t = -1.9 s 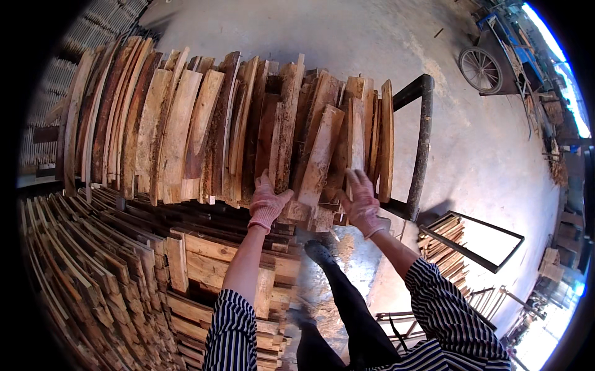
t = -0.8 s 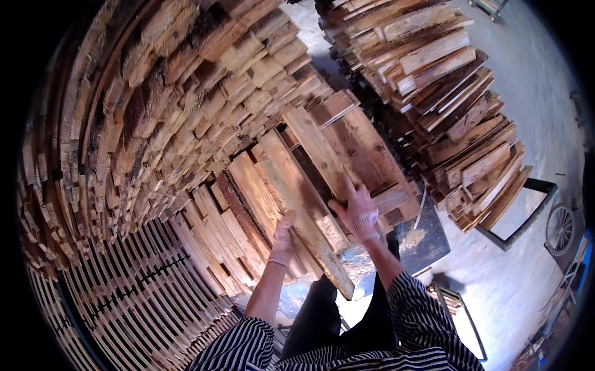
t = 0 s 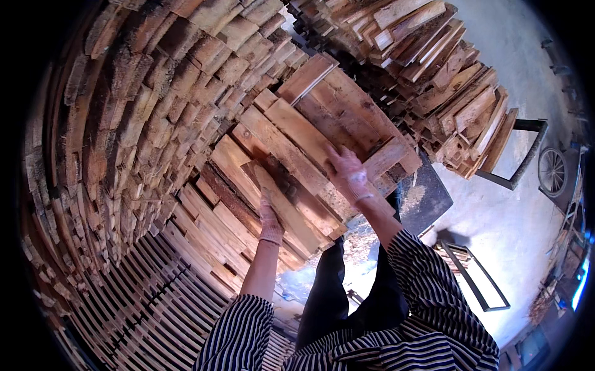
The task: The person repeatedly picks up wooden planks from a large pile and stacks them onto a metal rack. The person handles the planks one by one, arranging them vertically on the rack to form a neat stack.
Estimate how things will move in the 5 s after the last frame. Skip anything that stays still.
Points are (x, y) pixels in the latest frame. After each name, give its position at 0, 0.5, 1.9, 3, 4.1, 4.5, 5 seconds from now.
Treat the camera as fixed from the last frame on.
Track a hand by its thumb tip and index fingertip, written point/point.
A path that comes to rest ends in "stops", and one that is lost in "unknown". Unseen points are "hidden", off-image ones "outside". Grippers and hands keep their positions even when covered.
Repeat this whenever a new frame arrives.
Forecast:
long bark-edged plank: (302, 134) (307, 149) hidden hidden hidden hidden hidden
short pale board: hidden hidden (492, 115) (462, 144) (315, 177) (341, 140) hidden
reddish brown plank: hidden hidden (475, 101) (458, 121) (294, 169) (309, 191) (310, 182)
thin dark-edged plank: hidden hidden (465, 94) (460, 111) (281, 181) (307, 205) (310, 199)
left hand: (261, 186)/(279, 182) (267, 186)/(286, 182) (443, 124)/(425, 116) (459, 142)/(451, 144) (297, 184)/(302, 174) (283, 187)/(300, 176) (281, 179)/(304, 169)
right hand: (329, 165)/(327, 142) (336, 150)/(352, 126) (461, 108)/(480, 111) (461, 191)/(464, 163) (315, 222)/(339, 162) (343, 169)/(357, 138) (325, 198)/(331, 161)

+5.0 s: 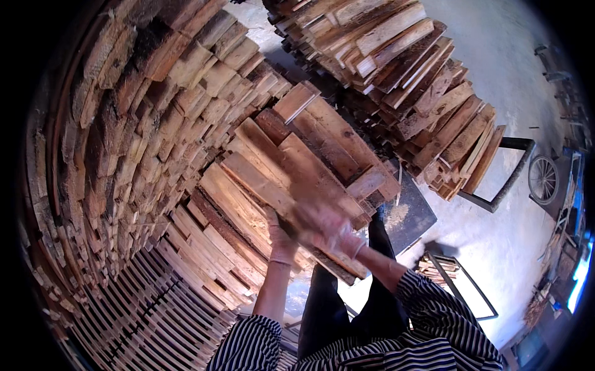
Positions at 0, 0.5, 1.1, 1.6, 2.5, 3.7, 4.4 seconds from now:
reddish brown plank: (290, 211) (312, 137) (305, 138) hidden hidden hidden hidden
thin dark-edged plank: (290, 227) (287, 207) (319, 128) (353, 140) hidden hidden hidden
pale flat plank: hidden hidden hidden (457, 128) (454, 123) (399, 160) (329, 124)
left hand: (264, 209)/(286, 197) (267, 190)/(291, 183) (316, 178)/(297, 165) (356, 136)/(336, 117) (419, 147)/(407, 128) (391, 131)/(394, 140) (334, 184)/(298, 157)
right hand: (304, 227)/(309, 192) (332, 167)/(326, 149) (338, 186)/(339, 157) (332, 175)/(324, 154) (437, 124)/(439, 130) (404, 203)/(410, 165) (337, 150)/(335, 124)

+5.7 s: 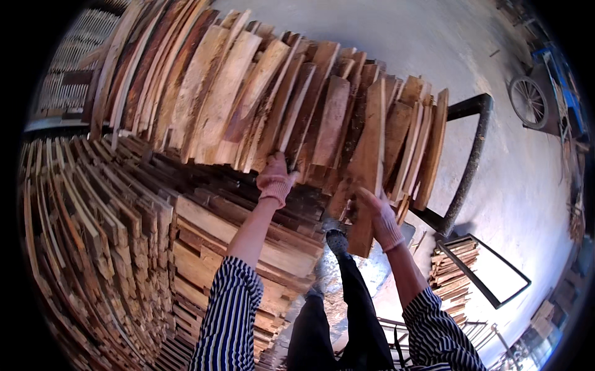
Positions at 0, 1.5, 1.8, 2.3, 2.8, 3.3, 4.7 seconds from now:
tapered tan plank: (368, 162) (332, 229) (307, 251) (293, 258) (298, 230) (265, 245) (194, 321)
dark bark-faced plank: hidden (369, 141) (369, 141) (373, 165) (320, 228) (289, 249) (208, 305)
narrow orange-brown plank: (432, 150) (432, 150) (432, 150) (432, 150) (432, 150) (429, 150) (204, 313)
left hand: (297, 175)/(279, 161) (329, 222)/(334, 222) (300, 247)/(307, 243) (280, 248)/(297, 238) (296, 231)/(320, 225) (275, 266)/(283, 263) (213, 343)/(191, 325)
right hand: (363, 188)/(355, 185) (324, 287)/(347, 246) (336, 213)/(353, 212) (344, 235)/(362, 214) (396, 197)/(418, 187) (418, 169)/(422, 164) (221, 339)/(208, 319)

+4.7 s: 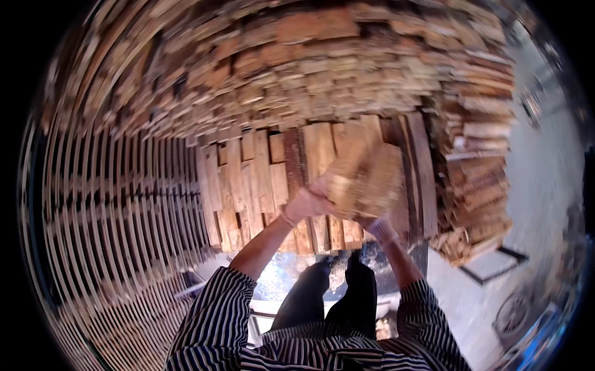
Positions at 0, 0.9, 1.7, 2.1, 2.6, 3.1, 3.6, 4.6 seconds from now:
tapered tan plank: (349, 172) (259, 218) (253, 217) (255, 218) (263, 229) (264, 227) (265, 228) (413, 214)
dark bark-faced plank: (370, 178) (332, 278) (307, 261) (365, 226) (380, 225) (378, 222) (375, 217) hidden
narrow orange-brown plank: (386, 181) (329, 280) (298, 265) (362, 226) hidden hidden hidden hidden
left hand: (339, 205)/(332, 169) (262, 230)/(255, 206) (262, 219)/(262, 205) (255, 221)/(260, 210) (258, 239)/(260, 219) (259, 236)/(258, 214) (255, 238)/(254, 216) (456, 221)/(448, 226)
right hand: (347, 210)/(357, 185) (327, 276)/(328, 271) (297, 261)/(293, 255) (341, 249)/(358, 226) (382, 222)/(374, 209) (372, 219)/(367, 214) (368, 215)/(362, 210) (441, 233)/(440, 237)

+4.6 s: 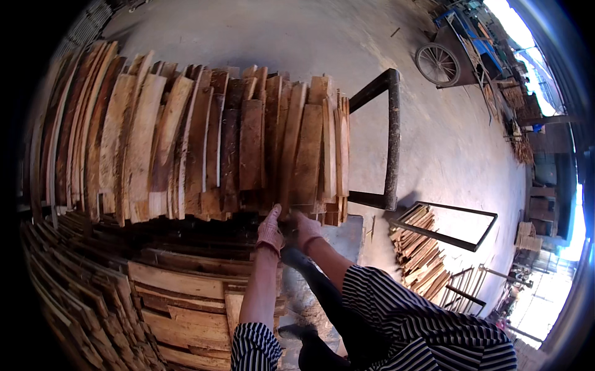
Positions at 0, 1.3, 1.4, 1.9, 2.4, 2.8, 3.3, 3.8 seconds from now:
straight tan plank: (290, 144) (285, 222) (284, 229) (269, 269) (258, 280) (252, 284) (266, 285) (253, 286)
long pale plank: (308, 156) (313, 208) (312, 210) (281, 267) (269, 275) (263, 281) (275, 282) (263, 281)
smooth light plank: hidden hidden hidden (324, 135) (324, 135) (333, 135) (318, 146) (319, 146)
left hand: (278, 206)/(283, 214) (289, 289)/(296, 288) (295, 299)/(298, 295) (281, 262)/(284, 263) (274, 297)/(273, 290) (269, 307)/(270, 297) (274, 306)/(279, 302) (267, 307)/(265, 298)
right hand: (292, 222)/(299, 216) (310, 285)/(329, 244) (309, 294)/(329, 246) (295, 351)/(310, 302) (295, 190)/(315, 180) (328, 180)/(329, 169) (301, 198)/(326, 172) (308, 188)/(327, 168)

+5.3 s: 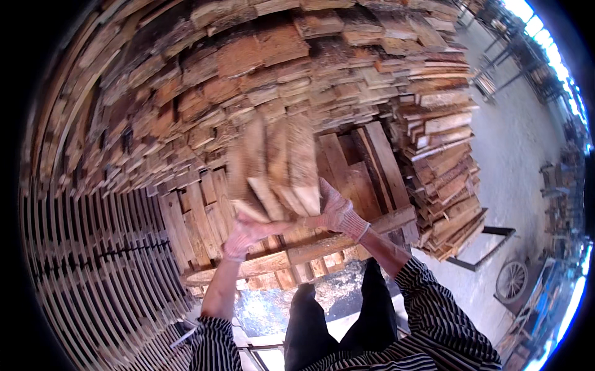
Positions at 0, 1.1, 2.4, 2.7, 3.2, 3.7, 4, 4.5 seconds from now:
straight tan plank: (251, 172) (233, 232) (229, 239) (203, 215) (205, 196) (210, 196) (211, 193) (210, 187)
long pale plank: (277, 169) (360, 286) (330, 265) (348, 202) (322, 156) (320, 155) (318, 150) (318, 150)
left hand: (225, 210)/(278, 211) (232, 246)/(220, 223) (225, 243)/(226, 227) (198, 225)/(197, 204) (200, 207)/(199, 186) (205, 207)/(202, 186) (208, 204)/(202, 182) (204, 199)/(201, 175)
right hand: (301, 221)/(310, 179) (352, 289)/(351, 283) (303, 296)/(321, 280) (361, 217)/(359, 194) (330, 149)/(327, 141) (324, 150)/(319, 139) (361, 232)/(382, 233) (354, 258)/(355, 260)

